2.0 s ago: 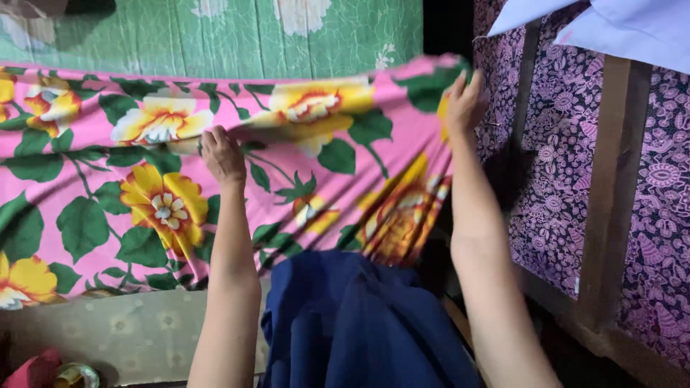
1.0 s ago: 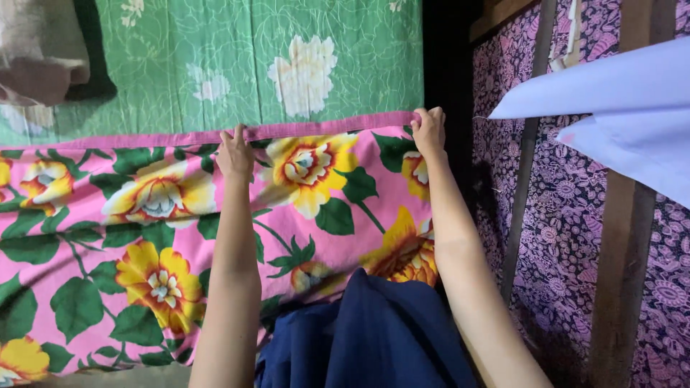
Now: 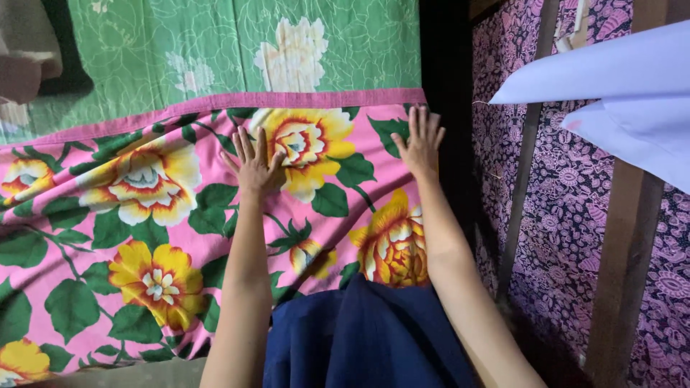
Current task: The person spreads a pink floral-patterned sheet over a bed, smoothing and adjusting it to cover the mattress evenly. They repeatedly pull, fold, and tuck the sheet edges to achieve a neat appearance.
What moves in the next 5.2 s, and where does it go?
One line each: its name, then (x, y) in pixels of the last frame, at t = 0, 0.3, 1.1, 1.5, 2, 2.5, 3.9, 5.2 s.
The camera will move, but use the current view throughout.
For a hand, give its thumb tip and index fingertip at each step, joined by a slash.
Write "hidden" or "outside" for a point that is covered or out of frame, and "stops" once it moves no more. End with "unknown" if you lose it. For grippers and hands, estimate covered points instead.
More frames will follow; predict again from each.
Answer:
left hand: (283, 152)/(262, 129) (275, 158)/(260, 140) (286, 191)/(274, 187) (270, 190)/(263, 195) (278, 214)/(271, 202) (284, 221)/(273, 220) (234, 100)/(224, 77) (256, 135)/(230, 116)
right hand: (391, 133)/(409, 108) (383, 126)/(406, 110) (376, 162)/(385, 148) (406, 146)/(417, 136) (376, 180)/(381, 156) (390, 179)/(398, 163) (404, 87)/(407, 77) (351, 127)/(357, 92)

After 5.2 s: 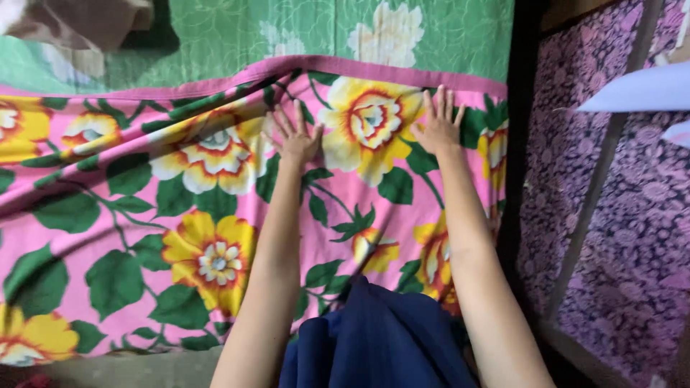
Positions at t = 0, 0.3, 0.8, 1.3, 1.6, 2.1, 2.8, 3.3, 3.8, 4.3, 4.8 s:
pink floral sheet: (253, 210) (267, 208) (257, 210) (250, 207) (249, 210) (247, 204) (233, 199) (240, 195) (231, 189) (234, 204) (216, 197)
left hand: (320, 124)/(296, 102) (235, 118)/(230, 115) (145, 74)/(127, 49) (166, 111)/(127, 94) (170, 111)/(132, 93) (55, 93)/(37, 77) outside outside (1, 73)/outside (55, 121)/(10, 95) (20, 158)/outside
right hand: (414, 127)/(427, 92) (341, 111)/(351, 82) (309, 123)/(330, 85) (306, 122)/(325, 83) (308, 120)/(328, 83) (310, 103)/(310, 81) (183, 100)/(183, 73) (198, 99)/(199, 71) (197, 97)/(197, 68) (174, 103)/(177, 73) (229, 162)/(243, 141)

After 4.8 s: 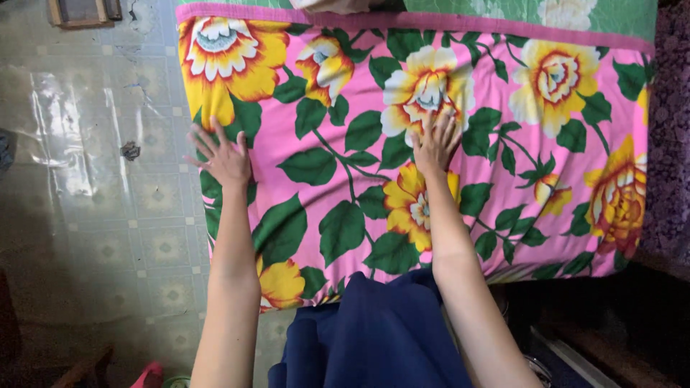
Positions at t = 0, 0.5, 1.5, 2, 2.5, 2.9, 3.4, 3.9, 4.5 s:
pink floral sheet: (415, 160) (422, 158) (416, 171) (418, 180) (412, 186) (405, 204) (407, 199) (413, 209) (425, 225)
left hand: (246, 133)/(218, 117) (304, 207)/(299, 181) (273, 267)/(249, 274) (276, 277)/(271, 275) (268, 285)/(268, 285) (215, 289)/(221, 282) (282, 260)/(272, 252) (301, 276)/(296, 269) (278, 267)/(275, 266)
right hand: (410, 131)/(429, 110) (367, 194)/(368, 167) (461, 225)/(481, 222) (486, 255)/(493, 264) (472, 249)/(480, 247) (500, 226)/(507, 226) (454, 207)/(460, 200) (424, 274)/(438, 258) (445, 243)/(460, 239)

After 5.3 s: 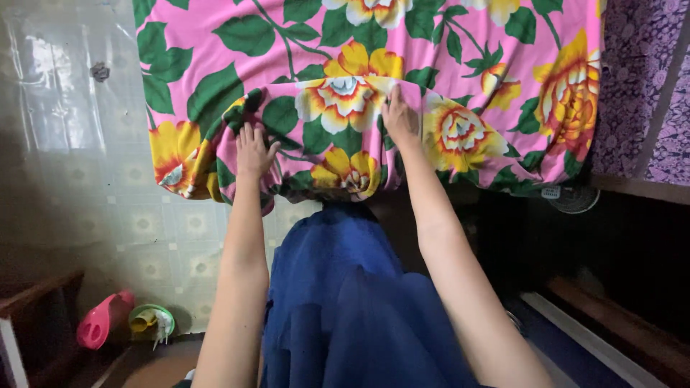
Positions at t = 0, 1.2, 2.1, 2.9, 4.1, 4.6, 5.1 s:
left hand: (282, 144)/(260, 131) (263, 154)/(264, 150) (286, 126)/(272, 111) (300, 180)/(289, 164) (271, 42)/(263, 41) (287, 117)/(277, 101) (312, 158)/(305, 155)
right hand: (385, 103)/(392, 94) (387, 133)/(390, 125) (371, 103)/(380, 84) (373, 153)/(381, 153) (407, 30)/(409, 38) (366, 91)/(378, 68) (365, 134)/(381, 138)

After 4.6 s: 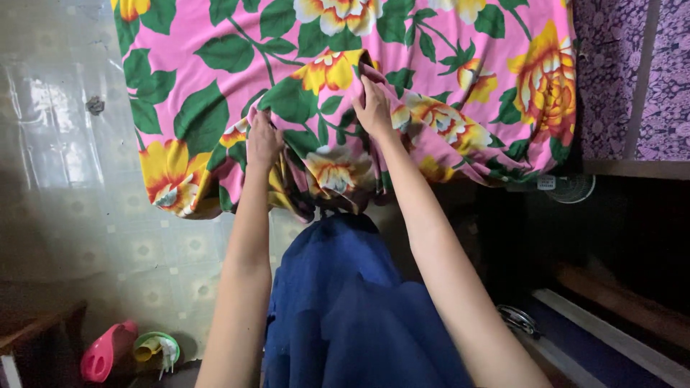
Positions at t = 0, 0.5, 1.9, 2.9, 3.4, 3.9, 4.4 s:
pink floral sheet: (345, 92) (347, 96) (345, 92) (348, 92) (354, 98) (361, 88) (355, 77)
left hand: (278, 129)/(266, 115) (306, 168)/(299, 165) (210, 42)/(207, 33) (276, 158)/(269, 151) (186, 122)/(183, 116) (184, 76)/(177, 77) (246, 116)/(242, 103)
right hand: (352, 97)/(362, 74) (356, 139)/(372, 141) (382, 4)/outside (366, 137)/(371, 134) (419, 101)/(420, 112) (445, 58)/(453, 68) (380, 86)/(386, 67)

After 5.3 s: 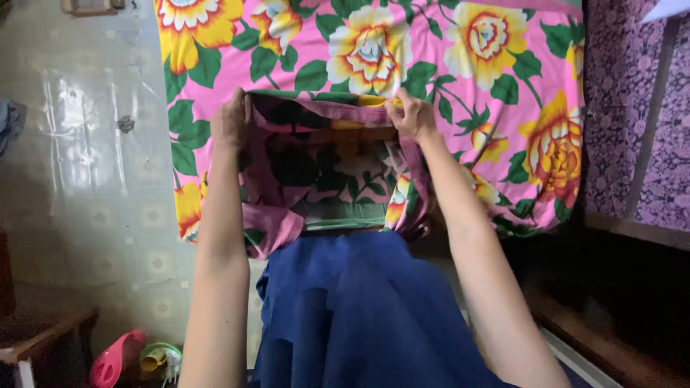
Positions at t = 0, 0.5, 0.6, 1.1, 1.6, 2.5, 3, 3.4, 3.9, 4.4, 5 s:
pink floral sheet: (372, 113) (362, 102) (362, 102) (360, 106) (377, 111) (357, 131) (364, 131) (355, 129) (362, 130) (354, 125) (349, 106)
left hand: (247, 99)/(242, 101) (217, 17)/(202, 19) (227, 24)/(214, 26) (251, 118)/(239, 119) (243, 171)/(218, 156) (188, 175)/(186, 159) (170, 199)/(169, 197) (229, 177)/(232, 173) (241, 169)/(240, 170) (140, 99)/(115, 77) (190, 125)/(188, 114)
right hand: (387, 107)/(397, 101) (376, 35)/(393, 25) (379, 37)/(392, 29) (373, 81)/(383, 57) (341, 118)/(343, 109) (275, 158)/(282, 164) (283, 167)/(284, 165) (297, 161)/(299, 162) (297, 170)/(302, 143) (303, 164)/(312, 150) (297, 105)/(298, 101)

